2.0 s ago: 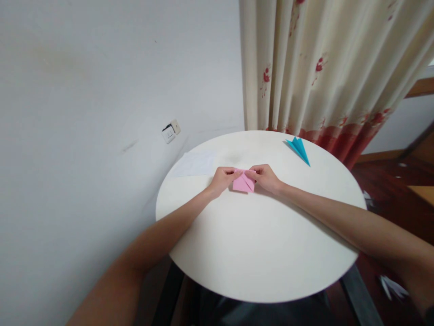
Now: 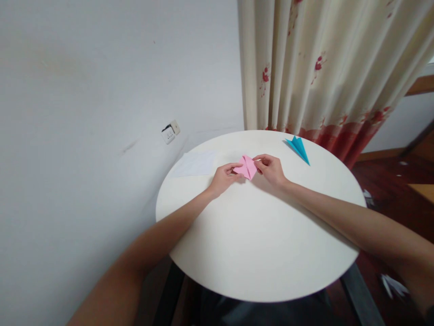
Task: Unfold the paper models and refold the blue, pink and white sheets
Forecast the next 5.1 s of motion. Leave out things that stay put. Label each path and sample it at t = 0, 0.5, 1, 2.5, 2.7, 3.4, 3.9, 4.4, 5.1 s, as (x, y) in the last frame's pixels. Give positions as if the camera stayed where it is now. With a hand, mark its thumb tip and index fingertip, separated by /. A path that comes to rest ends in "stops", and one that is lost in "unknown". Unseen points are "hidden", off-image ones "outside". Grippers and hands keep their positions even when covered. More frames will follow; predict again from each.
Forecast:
pink origami paper: (247, 168) (245, 167) (244, 169) (243, 168) (242, 168) (243, 170) (243, 176) (244, 178) (243, 170)
left hand: (245, 175)/(243, 166) (243, 172)/(241, 165) (239, 165)/(240, 166) (242, 172)/(238, 161) (242, 171)/(238, 161) (241, 169)/(240, 167) (245, 173)/(244, 174) (247, 175)/(245, 179) (245, 172)/(243, 176)
right hand: (254, 161)/(253, 161) (252, 162)/(249, 163) (251, 162)/(250, 167) (250, 165)/(246, 163) (248, 167)/(246, 163) (249, 167)/(247, 169) (248, 170)/(248, 173) (248, 168)/(250, 174) (243, 174)/(247, 181)

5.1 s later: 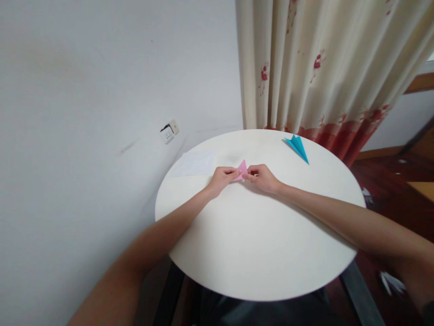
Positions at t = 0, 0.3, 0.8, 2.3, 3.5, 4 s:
pink origami paper: (242, 170) (242, 172) (243, 169) (240, 179) (243, 171) (243, 172)
left hand: (243, 172)/(242, 176) (248, 178)/(242, 185) (246, 178)/(243, 188) (243, 172)/(240, 181) stops

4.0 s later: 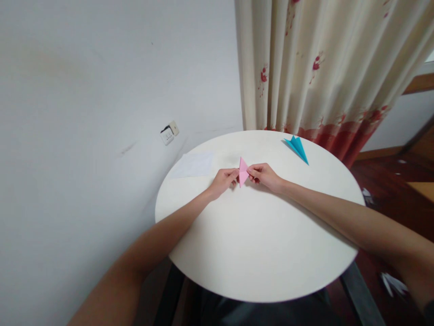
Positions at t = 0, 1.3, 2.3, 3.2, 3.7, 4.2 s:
left hand: (242, 170)/(242, 181) (242, 171)/(243, 181) (242, 172)/(244, 168) (246, 177)/(244, 166) (246, 176)/(242, 168) (246, 174)/(242, 179)

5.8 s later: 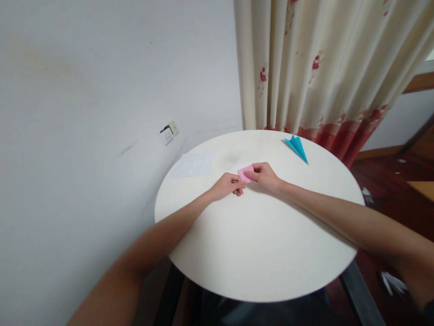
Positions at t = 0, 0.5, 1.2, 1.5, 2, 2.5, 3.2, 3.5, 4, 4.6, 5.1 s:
pink origami paper: (245, 175) (246, 174) (243, 176) (243, 176) (245, 178) (245, 179) (243, 185) stops
left hand: (250, 183)/(243, 190) (248, 183)/(244, 189) (248, 182)/(244, 187) (247, 181)/(244, 188) (246, 177)/(243, 189) (245, 176)/(242, 187) (246, 177)/(243, 181) stops

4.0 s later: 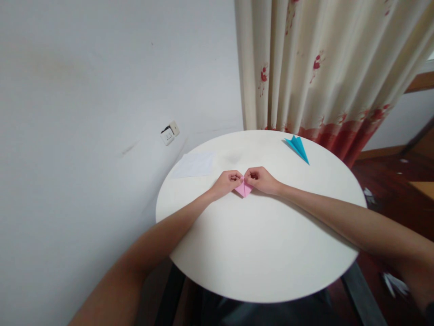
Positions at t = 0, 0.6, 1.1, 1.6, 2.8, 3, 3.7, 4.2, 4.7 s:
pink origami paper: (243, 187) (243, 186) (244, 186) (242, 183) (242, 169) (243, 174) (241, 174) (247, 167) (280, 147)
left hand: (245, 180)/(243, 183) (244, 179)/(242, 181) (245, 179)/(243, 182) (241, 174)/(240, 177) (231, 167)/(229, 167) (231, 172)/(232, 169) (233, 168)/(233, 169) (226, 166)/(229, 165) (228, 165)/(230, 168)
right hand: (247, 180)/(247, 183) (248, 179)/(247, 181) (247, 179)/(246, 181) (249, 175)/(249, 177) (255, 164)/(255, 166) (256, 169)/(254, 171) (253, 173)/(251, 175) (258, 165)/(256, 168) (287, 150)/(284, 153)

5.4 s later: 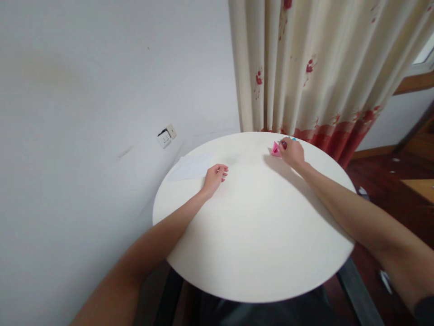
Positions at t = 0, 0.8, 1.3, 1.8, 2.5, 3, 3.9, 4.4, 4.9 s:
white paper sheet: (191, 168) (191, 168) (188, 169) (223, 163) (242, 182) (243, 185) (243, 187) (242, 181) (243, 169)
left hand: (226, 165)/(228, 169) (228, 172)/(231, 175) (216, 174)/(210, 167) (228, 177)/(228, 175) (243, 186)/(241, 169) (242, 190)/(242, 174) (238, 189)/(237, 174) (232, 174)/(230, 181) (222, 161)/(223, 170)
right hand: (279, 145)/(278, 147) (248, 177)/(243, 174) (248, 179)/(244, 175) (251, 170)/(246, 168) (244, 188)/(243, 171) (243, 190)/(241, 175) (250, 189)/(245, 174) (250, 170)/(257, 175) unknown

